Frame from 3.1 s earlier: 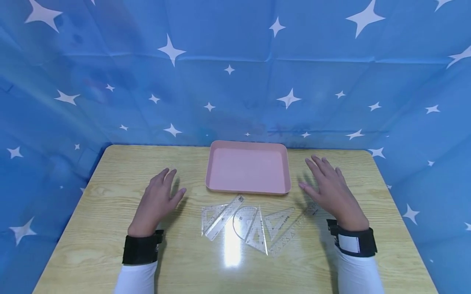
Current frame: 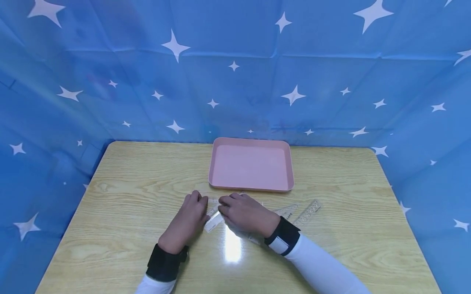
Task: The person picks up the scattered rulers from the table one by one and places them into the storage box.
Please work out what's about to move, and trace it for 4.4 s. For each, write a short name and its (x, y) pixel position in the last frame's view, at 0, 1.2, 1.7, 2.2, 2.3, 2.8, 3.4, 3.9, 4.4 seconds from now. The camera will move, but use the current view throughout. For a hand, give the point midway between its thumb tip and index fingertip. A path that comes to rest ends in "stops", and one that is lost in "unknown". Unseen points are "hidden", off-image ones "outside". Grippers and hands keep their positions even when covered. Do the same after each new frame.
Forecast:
small clear triangle ruler: (211, 207) (211, 204) (209, 202) (210, 199) (211, 196) (218, 186) (228, 172) (231, 166) (232, 162)
left hand: (207, 209) (205, 205) (202, 196) (205, 189) (206, 188) (216, 185) (223, 170) (226, 165) (227, 162)
right hand: (220, 211) (220, 211) (218, 204) (218, 197) (218, 196) (226, 184) (235, 171) (237, 162) (238, 162)

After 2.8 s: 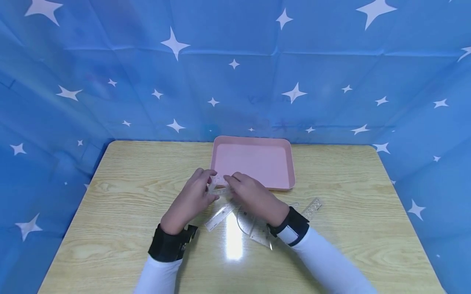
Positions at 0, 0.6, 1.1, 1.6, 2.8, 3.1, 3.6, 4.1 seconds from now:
small clear triangle ruler: (219, 185) (228, 171) (231, 165) stops
left hand: (217, 184) (224, 169) (227, 163) (227, 161) (227, 161) (227, 160) (227, 158) (223, 159)
right hand: (227, 183) (236, 169) (238, 161) (239, 161) (238, 159) (238, 159) (240, 159) (238, 162)

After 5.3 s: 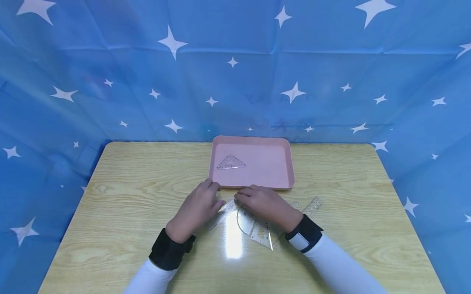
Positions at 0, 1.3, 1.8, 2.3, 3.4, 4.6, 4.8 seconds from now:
short clear straight ruler: (225, 212) (231, 207) (232, 206) (232, 206) (228, 205) (237, 187) (239, 182)
left hand: (221, 196) (221, 210) (217, 208) (218, 211) (208, 210) (217, 186) (221, 180)
right hand: (239, 198) (245, 197) (245, 197) (245, 198) (247, 198) (255, 183) (256, 179)

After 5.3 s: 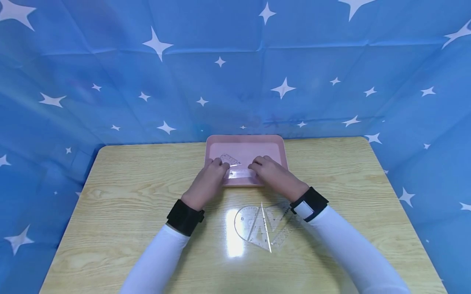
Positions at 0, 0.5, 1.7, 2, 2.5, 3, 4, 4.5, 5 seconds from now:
left hand: (222, 171) (227, 174) (228, 176) (229, 171) (229, 174) (236, 189) (240, 220) (238, 216) (236, 212)
right hand: (251, 170) (252, 174) (253, 177) (254, 174) (258, 181) (250, 210) (247, 212) (244, 209) (246, 206)

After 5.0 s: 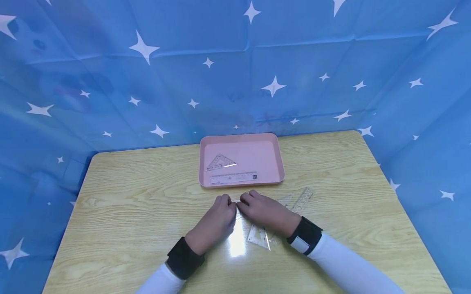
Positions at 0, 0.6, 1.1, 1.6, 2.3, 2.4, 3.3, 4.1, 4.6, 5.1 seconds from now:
clear semicircular protractor: (239, 212) (236, 209) (236, 209) (237, 208) (235, 187) (234, 179) (229, 158) stops
left hand: (232, 212) (228, 214) (229, 210) (227, 207) (231, 185) (230, 179) (224, 152) (225, 156) stops
right hand: (242, 205) (243, 205) (239, 207) (240, 206) (240, 184) (239, 180) (239, 158) (275, 167) (279, 183) (270, 206)

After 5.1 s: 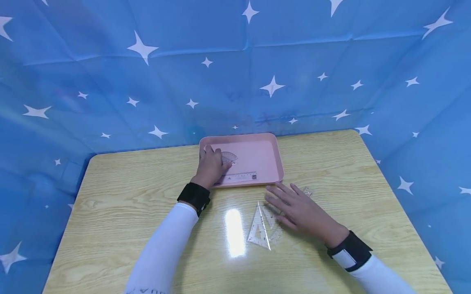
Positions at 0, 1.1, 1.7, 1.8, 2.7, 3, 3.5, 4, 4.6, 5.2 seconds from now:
long clear triangle ruler: (259, 230) (252, 227) (253, 227) (253, 227) (248, 217) (248, 217) (248, 217) (248, 216) stops
left hand: (224, 159) (236, 174) (254, 207) (254, 211) (246, 222) (245, 221) (245, 219) (242, 218) (243, 218) (243, 208)
right hand: (270, 206) (256, 221) (258, 217) (258, 217) (257, 212) (257, 212) (257, 212) (257, 212) (255, 210) (256, 208)

